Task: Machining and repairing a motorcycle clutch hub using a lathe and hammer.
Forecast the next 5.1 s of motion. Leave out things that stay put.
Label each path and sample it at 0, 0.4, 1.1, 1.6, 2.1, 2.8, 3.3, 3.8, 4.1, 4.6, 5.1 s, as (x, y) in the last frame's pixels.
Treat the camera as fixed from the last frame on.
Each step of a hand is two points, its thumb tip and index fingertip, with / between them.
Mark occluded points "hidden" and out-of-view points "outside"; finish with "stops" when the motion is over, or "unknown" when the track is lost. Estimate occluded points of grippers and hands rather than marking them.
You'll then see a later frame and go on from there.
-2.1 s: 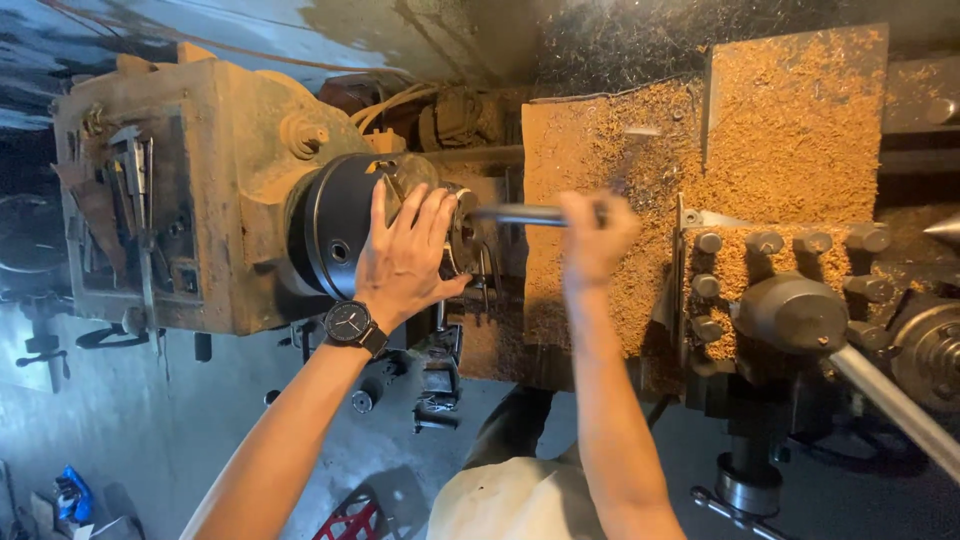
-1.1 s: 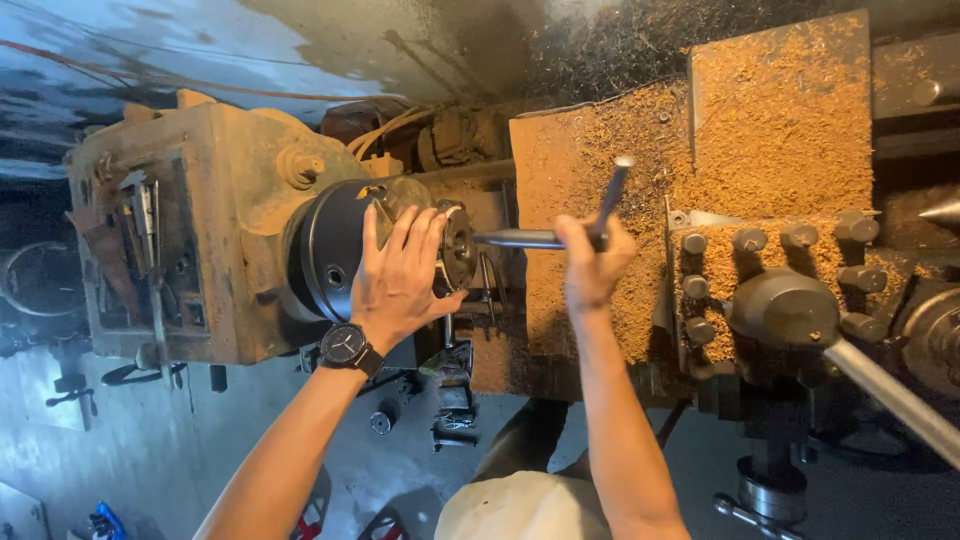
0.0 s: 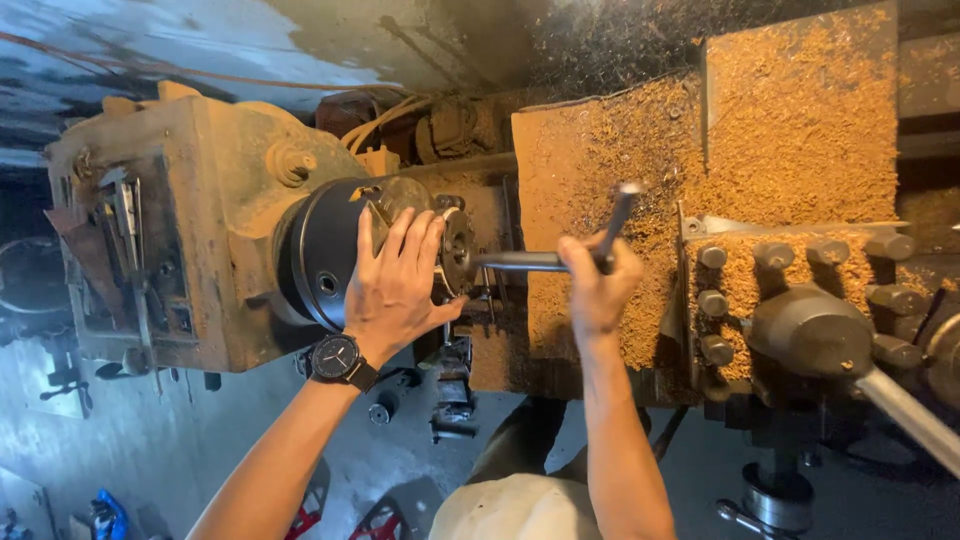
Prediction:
T-handle chuck key: (558, 261) (555, 255) (532, 262) (549, 247) (533, 256) (535, 268) (560, 362) outside outside (641, 502) (521, 394)
left hand: (465, 298)/(436, 212) (463, 299)/(435, 211) (462, 301)/(437, 214) (462, 299)/(434, 212) (461, 302)/(435, 216) (463, 298)/(437, 216) (460, 305)/(432, 214) (468, 308)/(448, 228) (463, 306)/(436, 223) (511, 445)/(508, 422) (332, 391)/(311, 377)
right hand: (570, 242)/(577, 261) (568, 238)/(577, 257) (537, 243)/(548, 261) (560, 232)/(570, 250) (537, 236)/(549, 258) (547, 250)/(555, 265) (575, 349)/(590, 376) outside outside (631, 500)/(641, 493) (518, 397)/(520, 389)

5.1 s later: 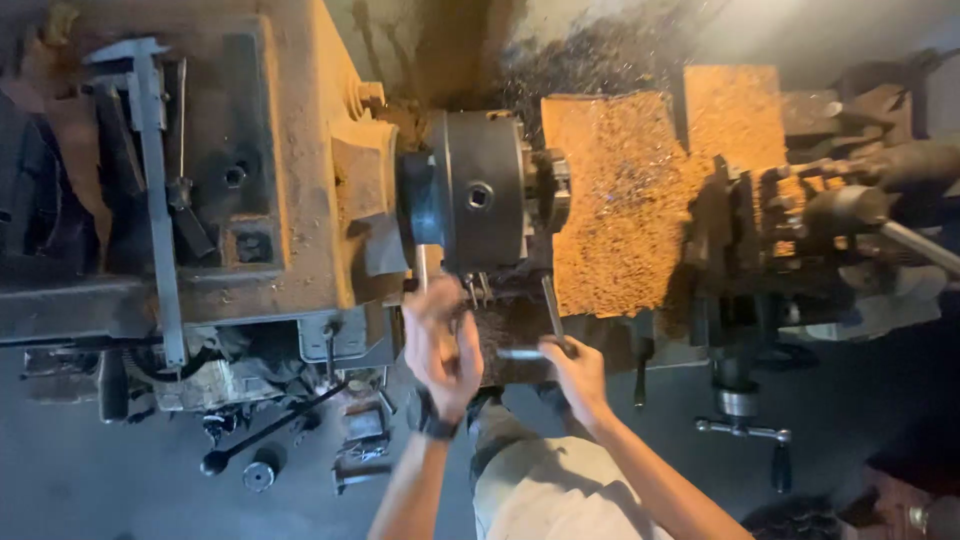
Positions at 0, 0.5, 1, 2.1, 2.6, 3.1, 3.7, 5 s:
left hand: (464, 316)/(450, 299) (478, 211)/(470, 184) (496, 207)/(476, 178) (493, 193)/(472, 166) (491, 196)/(474, 168) (506, 318)/(509, 306) (498, 289)/(489, 299) (502, 320)/(494, 325)
right hand: (546, 350)/(542, 345) (455, 300)/(456, 300) (560, 284)/(561, 271) (543, 223)/(534, 149) (555, 233)/(575, 187) (569, 383)/(562, 368) (570, 425)/(570, 407) (585, 417)/(581, 412)

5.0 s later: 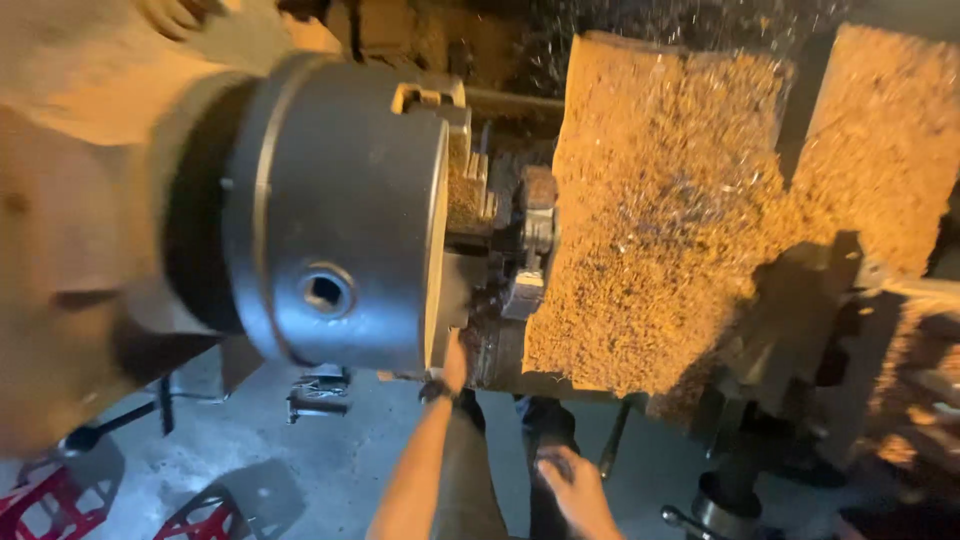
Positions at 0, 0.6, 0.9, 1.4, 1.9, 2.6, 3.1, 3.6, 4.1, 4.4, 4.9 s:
open-end wrench: hidden (513, 422) (493, 401) (494, 340) (476, 322) (476, 362) (468, 343) (474, 339) (475, 360) stops
round metal clutch hub: (531, 243) (531, 243) (531, 243) (531, 243) (531, 243) (531, 243) (531, 243) (531, 243) (533, 268) (533, 283) (534, 296)
left hand: (474, 324)/(463, 326) outside/(498, 524) outside outside (450, 488)/(448, 423) (477, 363)/(500, 355) (466, 364)/(482, 353) (464, 355)/(488, 355) (489, 346)/(609, 310) (530, 257)/(545, 249) (529, 259)/(553, 266)
right hand: (542, 466)/(540, 455) (508, 503)/(518, 450) (484, 470)/(486, 411) (488, 370)/(486, 348) (493, 340)/(493, 319) (652, 413)/(666, 353) (673, 419)/(694, 367) (457, 385)/(447, 372) (463, 374)/(454, 352) (466, 376)/(452, 370) (460, 378)/(445, 380)

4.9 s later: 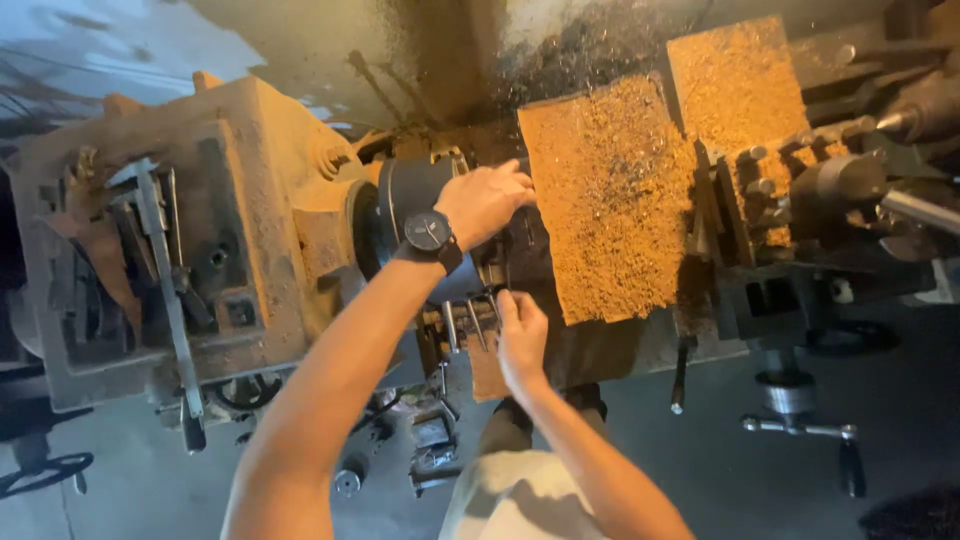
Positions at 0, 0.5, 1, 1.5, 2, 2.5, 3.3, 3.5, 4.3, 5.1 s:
open-end wrench: (507, 282) (522, 279) (528, 278) (507, 285) (509, 283) (517, 275) (523, 266) (514, 270) (522, 270) (522, 268)
left hand: (512, 196)/(530, 200) (511, 195)/(529, 194) (512, 201)/(521, 203) (516, 196)/(525, 203) (516, 195)/(523, 202) (503, 188)/(521, 182) (525, 243)/(491, 203) (526, 245)/(488, 205) (526, 244)/(503, 184) (527, 244)/(506, 183)
right hand: (505, 295)/(497, 303) (518, 295)/(516, 310) (532, 293)/(527, 304) (506, 287)/(500, 301) (504, 291)/(495, 304) (522, 290)/(514, 301) (522, 282)/(520, 266) (503, 290)/(507, 272) (523, 286)/(523, 270) (527, 284)/(524, 274)

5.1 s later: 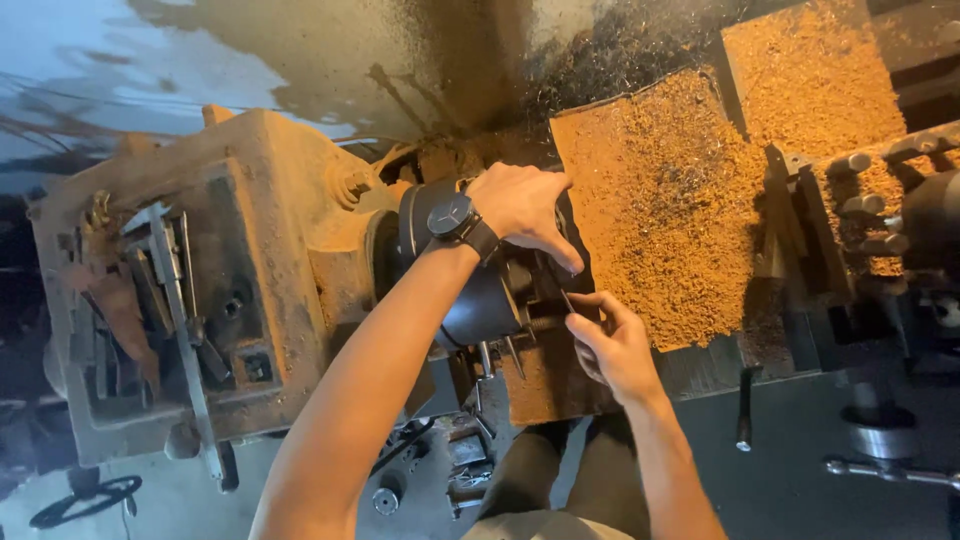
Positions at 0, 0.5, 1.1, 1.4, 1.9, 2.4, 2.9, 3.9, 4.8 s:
open-end wrench: (564, 297) (537, 308) (563, 296) (540, 316) (546, 354) hidden hidden hidden hidden
round metal clutch hub: (567, 234) (566, 234) (563, 233) (567, 232) (564, 243) (564, 243) (545, 209) stops
left hand: (570, 274)/(543, 203) (574, 275)/(553, 193) (570, 272)/(559, 183) (572, 274)/(563, 184) (618, 209)/(573, 139) (620, 173)/(573, 123) (501, 212)/(455, 165) (487, 204)/(453, 175) (493, 208)/(461, 184)
right hand: (571, 317)/(567, 303) (550, 324)/(553, 305) (572, 317)/(568, 305) (544, 330)/(547, 318) (549, 378)/(555, 372) (533, 323)/(536, 314) (548, 269)/(524, 159) (549, 260)/(526, 169) (548, 268)/(532, 174)

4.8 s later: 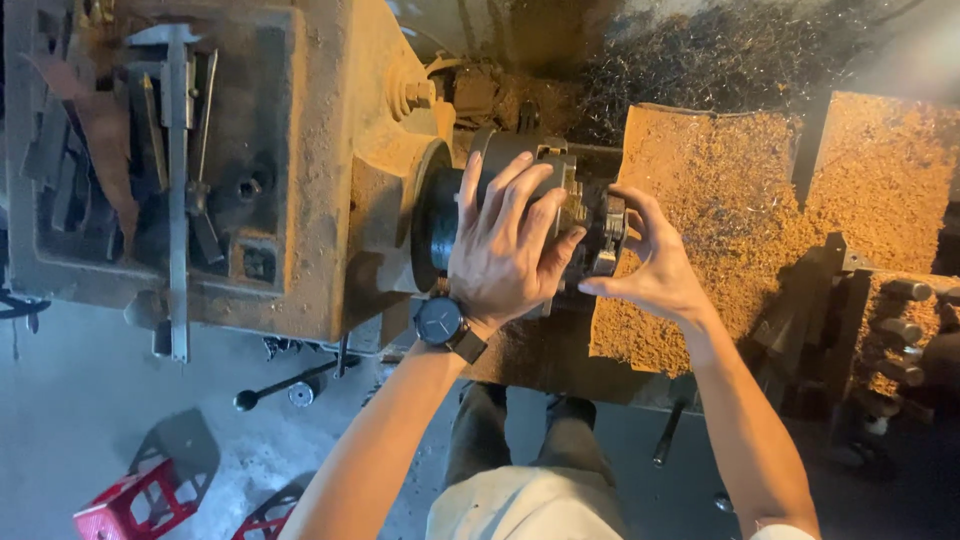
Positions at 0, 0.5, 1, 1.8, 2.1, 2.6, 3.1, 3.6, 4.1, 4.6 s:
round metal clutch hub: (609, 235) (612, 239) (607, 239) (609, 240) (609, 241) (610, 246) (609, 243) (609, 240) (609, 259) (609, 259)
left hand: (581, 231)/(558, 192) (584, 237)/(560, 196) (593, 240)/(565, 195) (586, 243)/(563, 203) (585, 244)/(563, 202) (587, 245)/(564, 202) (587, 250)/(564, 208) (589, 248)/(565, 205) (597, 261)/(572, 213) (591, 275)/(571, 233)
right hand: (587, 292)/(609, 193) (593, 294)/(607, 192) (599, 276)/(604, 194) (600, 279)/(607, 197) (598, 277)/(605, 193) (601, 281)/(611, 194) (581, 293)/(606, 196) (581, 286)/(606, 197) (593, 357)/(607, 336) (523, 291)/(528, 295)

